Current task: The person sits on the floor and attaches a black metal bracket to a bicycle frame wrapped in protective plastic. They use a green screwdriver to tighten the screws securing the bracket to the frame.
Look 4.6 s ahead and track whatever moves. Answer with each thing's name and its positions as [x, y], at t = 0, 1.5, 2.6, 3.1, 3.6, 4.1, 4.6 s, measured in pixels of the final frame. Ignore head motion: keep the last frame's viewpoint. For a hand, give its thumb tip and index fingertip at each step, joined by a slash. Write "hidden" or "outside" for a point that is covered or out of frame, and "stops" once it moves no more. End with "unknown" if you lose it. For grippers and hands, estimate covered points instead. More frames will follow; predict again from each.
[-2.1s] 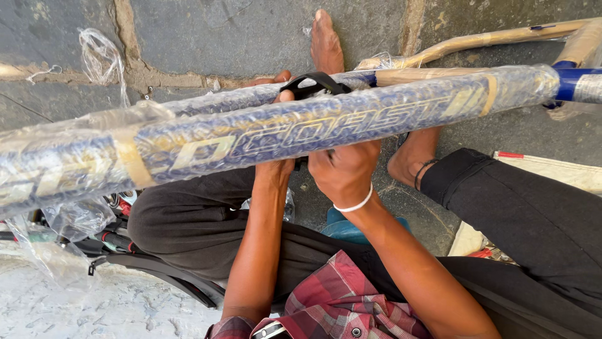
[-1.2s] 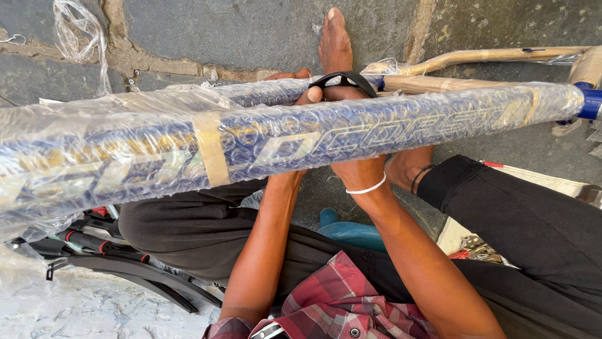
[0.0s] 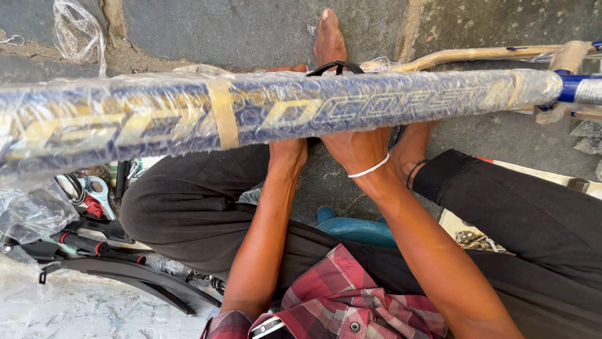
plastic-wrapped blue bicycle frame: [320, 106] [345, 85] [330, 76] [374, 65] [342, 89] [319, 52] [343, 50]
black bottle cage bracket: [335, 69] hidden [313, 112] [320, 93] [300, 90] [333, 95] [339, 100]
green-handled screwdriver: hidden hidden hidden hidden [479, 217] [457, 189] [409, 130]
left hand: [299, 93]/[294, 71] [305, 96]/[295, 81] [304, 92]/[292, 79] [292, 87]/[265, 73] [282, 91]/[269, 69] [307, 92]/[283, 76] [312, 91]/[294, 75]
right hand: [312, 105]/[322, 89] [316, 99]/[324, 83] [322, 99]/[323, 90] outside [488, 213]/[508, 219] [580, 247]/[601, 232] [437, 160]/[451, 146]

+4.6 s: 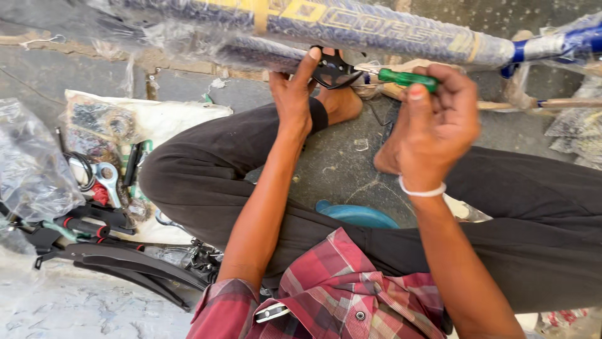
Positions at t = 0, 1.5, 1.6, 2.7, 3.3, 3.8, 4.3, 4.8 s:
plastic-wrapped blue bicycle frame: [339, 23] [337, 36] [337, 37] [326, 35] stops
green-handled screwdriver: [395, 76] [367, 62] [361, 61] [353, 62] [351, 63] [351, 60] [350, 60] [357, 62]
right hand: [420, 100]/[432, 89] [376, 56]/[374, 57] [371, 54]/[371, 55] [363, 55]/[376, 51] [357, 61]/[364, 64] [357, 55]/[364, 59] [359, 55]/[361, 54] [355, 57]/[368, 58]

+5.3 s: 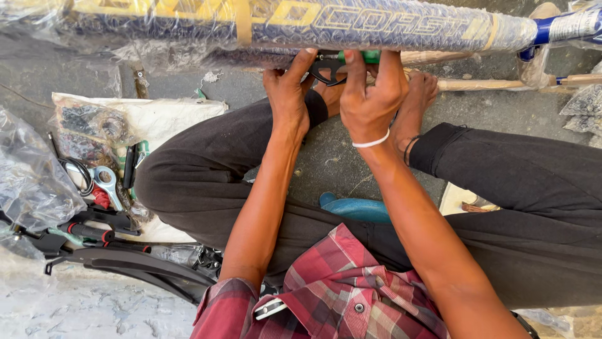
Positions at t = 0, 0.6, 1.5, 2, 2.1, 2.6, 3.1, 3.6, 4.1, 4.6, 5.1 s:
plastic-wrapped blue bicycle frame: [320, 24] [302, 41] [303, 54] [314, 64] [318, 62] [336, 51] [328, 34] [326, 31] [328, 25] [341, 24] [337, 28]
black bottle cage bracket: [328, 69] [324, 82] [330, 87] [332, 95] [336, 93] [338, 87] [333, 75] [332, 72] [328, 68] stops
green-handled screwdriver: [357, 57] [369, 66] hidden hidden hidden hidden [353, 68] [348, 62] [348, 61] [347, 59] [346, 55]
left hand: [309, 51]/[298, 52] [305, 58]/[294, 51] [304, 68]/[300, 61] [303, 84]/[300, 78] [307, 82]/[298, 71] [308, 73]/[304, 73] [307, 59]/[295, 55] stops
right hand: [352, 49]/[360, 52] [351, 51]/[365, 46] [365, 54]/[375, 43] [377, 68]/[376, 67] [375, 76]/[383, 71] [374, 79]/[376, 63] [365, 63]/[363, 81] [376, 68]/[368, 50] [340, 59]/[353, 52] [360, 73]/[363, 56] [342, 67]/[358, 58]

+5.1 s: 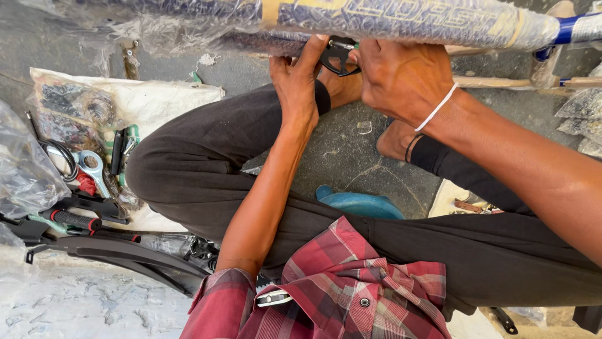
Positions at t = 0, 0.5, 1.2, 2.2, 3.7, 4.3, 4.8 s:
plastic-wrapped blue bicycle frame: [348, 14] [347, 14] [348, 21] [361, 17] [355, 23] [352, 21] [351, 20]
black bottle cage bracket: [340, 56] [341, 56] [335, 64] [338, 62] [341, 70] [339, 67] [333, 59]
left hand: [318, 43]/[302, 38] [317, 43]/[299, 35] [315, 49]/[298, 38] [321, 47]/[307, 36] [316, 56]/[301, 47] [316, 54]/[302, 47] [318, 47]/[303, 40]
right hand: [353, 58]/[370, 49] [377, 50]/[365, 23] [361, 61]/[376, 53] [371, 65]/[366, 44] [363, 61]/[360, 49] [381, 81]/[378, 67] [369, 80]/[355, 53]

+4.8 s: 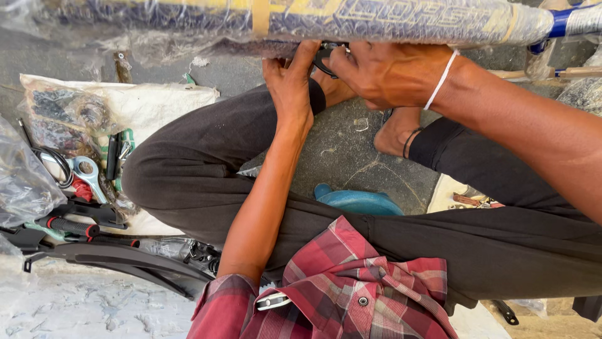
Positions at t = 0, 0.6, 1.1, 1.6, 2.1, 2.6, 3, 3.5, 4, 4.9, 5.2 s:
plastic-wrapped blue bicycle frame: [343, 18] [347, 20] [349, 18] [345, 15] outside outside outside outside outside outside outside
black bottle cage bracket: [326, 57] [332, 58] [334, 63] [341, 58] [342, 44] stops
green-handled screwdriver: hidden [363, 53] [368, 59] [350, 129] [364, 128] stops
metal hex key: hidden hidden hidden hidden hidden [398, 92] [383, 69] [356, 41] [357, 39] [357, 40] [368, 33]
left hand: [311, 45]/[296, 38] [313, 43]/[299, 40] [312, 49]/[295, 39] [314, 44]/[299, 38] [296, 64]/[286, 60] [384, 80]/[386, 70] [345, 69]/[351, 71] [339, 53]/[346, 61] [322, 53]/[320, 54] [312, 53]/[283, 32] [310, 45]/[285, 38]
right hand: [363, 77]/[349, 51] [359, 53]/[379, 47] [364, 68]/[364, 61] [353, 121]/[359, 120] [361, 101]/[366, 86] [405, 99]/[404, 96] [424, 68]/[425, 58] [379, 38]/[384, 36] [378, 35]/[378, 40] [379, 43]/[388, 38] [397, 9]/[398, 36]

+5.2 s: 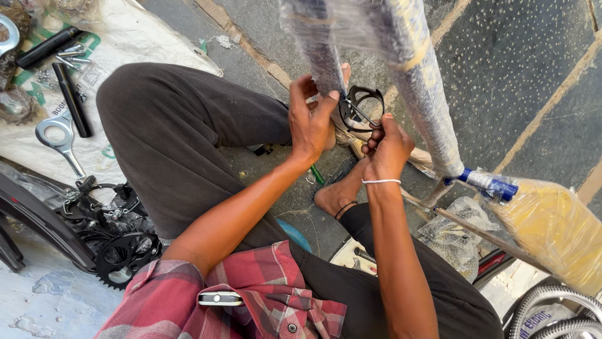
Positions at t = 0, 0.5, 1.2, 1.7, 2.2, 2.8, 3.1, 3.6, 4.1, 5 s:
metal hex key: [362, 115] [374, 125] [364, 121] [351, 132] [355, 135] [346, 133] [348, 134] [348, 134] [353, 136] [347, 134]
left hand: [333, 95]/[314, 79] [355, 125]/[370, 111] [358, 124]/[383, 103] [350, 131]/[380, 104] [345, 129]/[377, 99] stops
right hand: [386, 113]/[378, 129] [378, 129]/[385, 118] [369, 128]/[382, 116] [362, 122]/[370, 132] [365, 130]/[369, 128] [363, 116]/[365, 125] [380, 120]/[372, 138] [364, 118]/[365, 128] [364, 139]/[372, 132] [362, 116]/[362, 129]

